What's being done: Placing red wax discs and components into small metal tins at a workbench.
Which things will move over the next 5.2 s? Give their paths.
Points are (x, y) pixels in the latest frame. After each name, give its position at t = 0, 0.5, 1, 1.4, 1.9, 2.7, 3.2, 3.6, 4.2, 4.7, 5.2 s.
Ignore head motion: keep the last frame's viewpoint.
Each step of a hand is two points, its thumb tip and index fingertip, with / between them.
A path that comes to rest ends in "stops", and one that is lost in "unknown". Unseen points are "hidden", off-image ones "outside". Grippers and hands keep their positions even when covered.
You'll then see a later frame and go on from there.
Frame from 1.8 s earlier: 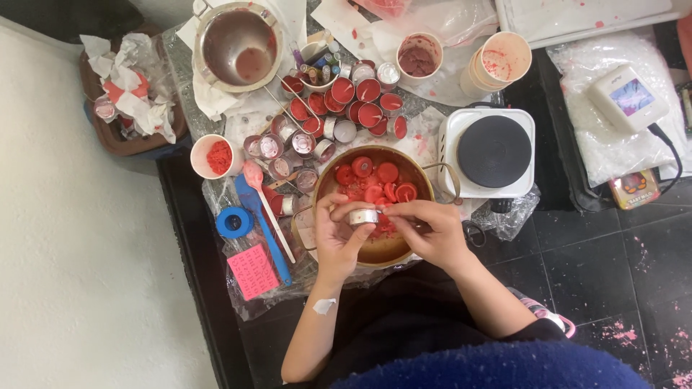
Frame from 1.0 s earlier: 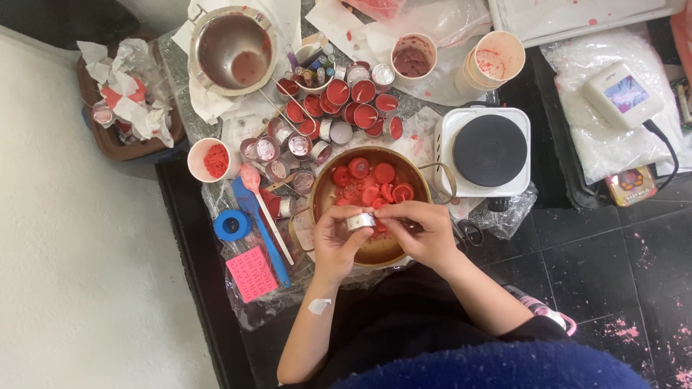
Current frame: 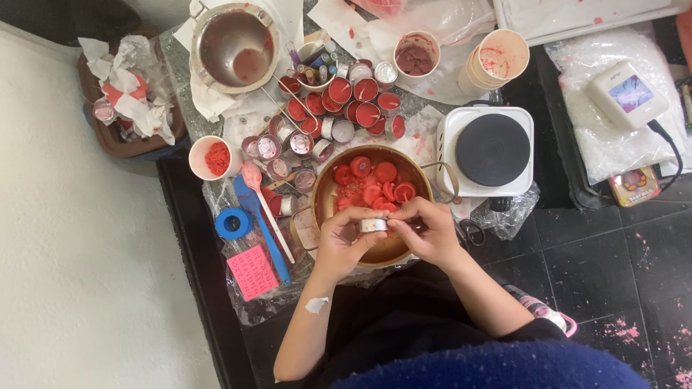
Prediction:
small silver tealight tin: (373, 225) (354, 211) (362, 214) (361, 215) (361, 216) (361, 209) (362, 213) (361, 207) (363, 214) (361, 213) (364, 221)
thin metal pick: (389, 218) (385, 215) (381, 212) hidden hidden (380, 213) (383, 209) (393, 205) (382, 208) (381, 219) (380, 220)
left hand: (382, 236)/(379, 215) (359, 219)/(359, 196) (370, 222)/(365, 204) (372, 223)/(366, 206) (370, 224)/(365, 206) (371, 217)/(364, 199) (374, 221)/(366, 202) (371, 215)/(366, 190) (375, 221)/(366, 201) (376, 222)/(365, 200) (383, 232)/(371, 209)
right hand: (393, 222)/(397, 218) (399, 205)/(387, 185) (390, 215)/(387, 207) (390, 222)/(386, 216) (391, 216)/(384, 211) (391, 219)/(385, 217) (396, 212)/(389, 210) (395, 213)/(391, 206) (392, 213)/(390, 206) (390, 221)/(384, 217) (392, 221)/(385, 217)

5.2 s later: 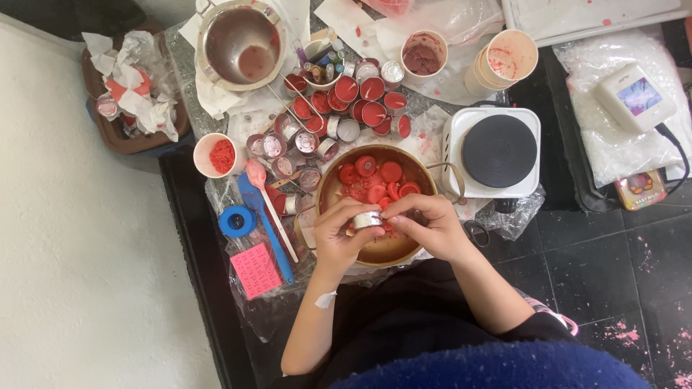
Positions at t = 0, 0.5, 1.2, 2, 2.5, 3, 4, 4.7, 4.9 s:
small silver tealight tin: (368, 219) (369, 217) (368, 216) (357, 221) (357, 213) (378, 208) (386, 202) stops
thin metal pick: (384, 219) (386, 220) (386, 222) (392, 210) (391, 202) (403, 201) (400, 185) (400, 200) (397, 203)
left hand: (386, 231)/(375, 208) (387, 226)/(376, 204) (386, 227)/(375, 205) (384, 211)/(381, 207) (372, 201)/(374, 193) (395, 224)/(378, 182) (368, 214)/(377, 187) (379, 215)/(378, 183) (382, 219)/(380, 185)
right hand: (395, 221)/(389, 217) (396, 222)/(389, 218) (396, 222)/(389, 219) (398, 214)/(395, 211) (398, 209)/(394, 203) (389, 212)/(395, 205) (402, 201)/(396, 196) (406, 210)/(402, 199) (407, 210)/(401, 200)

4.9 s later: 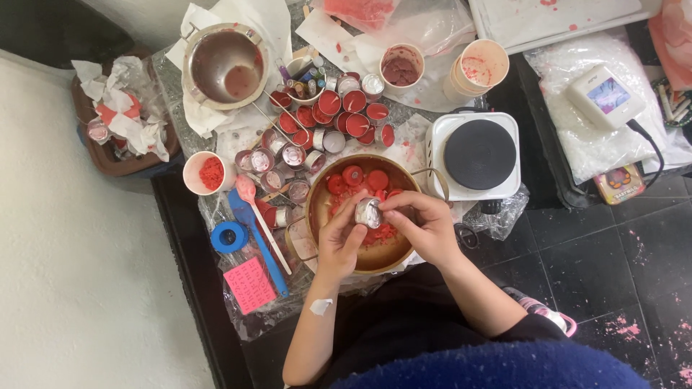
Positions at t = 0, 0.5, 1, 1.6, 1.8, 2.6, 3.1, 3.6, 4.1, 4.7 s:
small silver tealight tin: (368, 213) (364, 214) (358, 211) stops
thin metal pick: (379, 209) (374, 216) (376, 210) (372, 216) (372, 218) (375, 219) (375, 222) (377, 225) (369, 221) (369, 223)
left hand: (365, 225)/(363, 192) (358, 225)/(361, 194) (349, 220)/(354, 190) (342, 222)/(350, 194) (348, 223)/(350, 194) (349, 228)/(346, 197) (358, 229)/(343, 198) (363, 226)/(347, 198) (359, 226)/(339, 205) (360, 228)/(341, 210)
right hand: (389, 215)/(383, 206) (385, 220)/(377, 215) (386, 215)/(383, 209) (383, 220)/(379, 217) (384, 221)/(380, 218) (388, 223)/(382, 221) (387, 225)/(382, 224) (387, 226)/(381, 228) (380, 224)/(374, 224) (382, 223)/(376, 222)

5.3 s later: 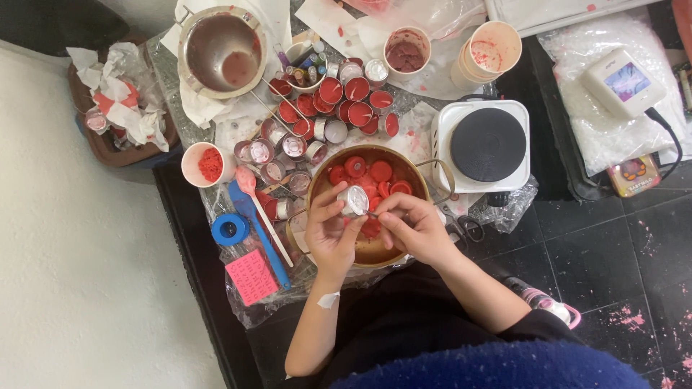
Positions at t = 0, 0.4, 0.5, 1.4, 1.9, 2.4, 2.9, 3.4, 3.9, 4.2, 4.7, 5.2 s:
small silver tealight tin: (354, 201) (356, 209) (356, 208) (357, 209) (361, 212) (357, 206) (362, 207) (364, 211) (364, 214) (360, 212) (361, 205) (346, 213)
thin metal pick: (371, 214) (373, 214) (372, 212) (371, 214) (376, 211) (371, 214) (375, 213) (384, 210) (384, 215) (379, 218) (391, 205) (381, 205)
left hand: (363, 220)/(342, 205) (373, 220)/(349, 193) (375, 223)/(348, 195) (364, 216)/(349, 202) (366, 219)/(351, 204) (365, 215)/(351, 199) (370, 216)/(358, 199) (370, 218)/(357, 201) (368, 220)/(354, 204) (366, 219)/(349, 205) (366, 213)/(339, 198) (373, 204)/(373, 200)
right hand: (385, 214)/(378, 214) (384, 215)/(379, 210) (384, 215)/(379, 206) (384, 215)/(376, 212) (390, 214)/(382, 213) (386, 215)/(379, 211) (390, 216)/(382, 213) (397, 213)/(391, 210) (396, 218)/(390, 216) (392, 219)/(386, 216) (405, 205)/(395, 204) (388, 210)/(386, 207)

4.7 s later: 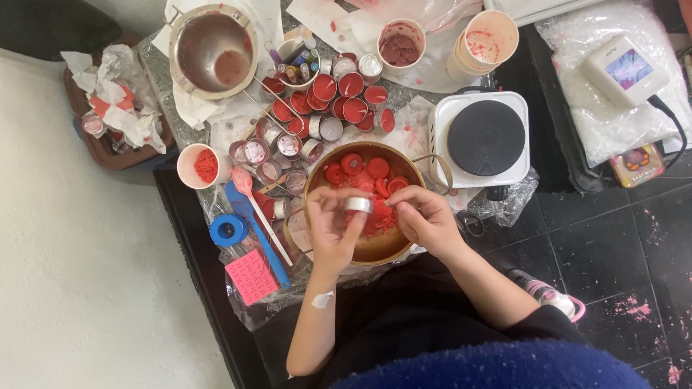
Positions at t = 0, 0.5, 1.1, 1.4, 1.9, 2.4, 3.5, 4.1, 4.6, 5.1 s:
small silver tealight tin: (358, 205) (343, 214) (349, 201) (341, 199) (349, 194) (359, 201) (353, 209) (357, 205) (359, 214) (358, 217)
thin metal pick: (388, 204) (378, 204) (381, 200) (382, 197) (384, 200) (386, 203) (366, 214) (365, 222) (365, 228) (377, 215)
left hand: (363, 214)/(335, 199) (370, 203)/(370, 200) (352, 211)/(342, 185) (325, 195)/(342, 182) (344, 207)/(348, 174) (357, 211)/(354, 186) (326, 198)/(359, 196) (340, 201)/(358, 190) (347, 201)/(371, 203) (340, 202)/(373, 195)
right hand: (403, 204)/(392, 203) (385, 209)/(383, 206) (391, 205)/(379, 187) (385, 206)/(392, 206) (394, 209)/(369, 179) (386, 209)/(392, 210) (374, 222)/(371, 213) (377, 226)/(373, 221) (376, 231)/(371, 226) (388, 218)/(385, 214)

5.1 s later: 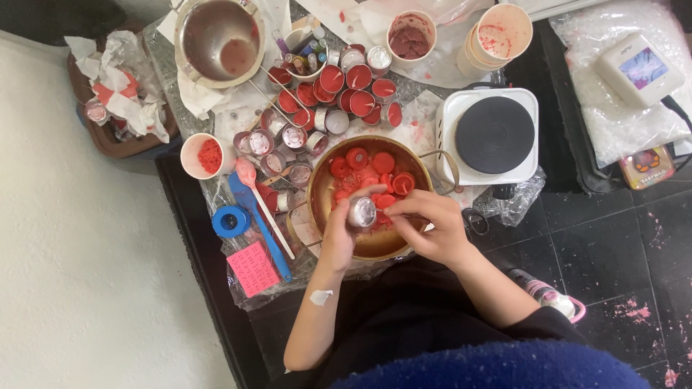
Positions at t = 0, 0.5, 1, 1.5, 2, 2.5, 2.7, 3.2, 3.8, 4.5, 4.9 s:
small silver tealight tin: (362, 213) (361, 217) (366, 212) (368, 196) (363, 202) (363, 201) (363, 204) (363, 205) (351, 202) (346, 208) (355, 201)
thin metal pick: (382, 212) (374, 214) (380, 218) (385, 192) (383, 201) (376, 212) (374, 212) (377, 213) (386, 191) hidden hidden
left hand: (344, 197)/(379, 191) (341, 196)/(383, 192) (348, 195)/(387, 196) (377, 208)/(355, 191) (374, 215)/(357, 189) (372, 214)/(359, 188) (370, 214)/(360, 192) (371, 218)/(356, 189) (352, 207)/(351, 183) (323, 194)/(357, 191) (337, 199)/(360, 185)
right hand: (393, 215)/(390, 210) (390, 220)/(384, 213) (390, 219)/(386, 212) (382, 207)/(377, 182) (390, 208)/(384, 197) (386, 215)/(382, 209) (385, 213)/(380, 209) (388, 216)/(386, 209) (397, 198)/(389, 184) (396, 200)/(378, 181) (399, 198)/(387, 171)

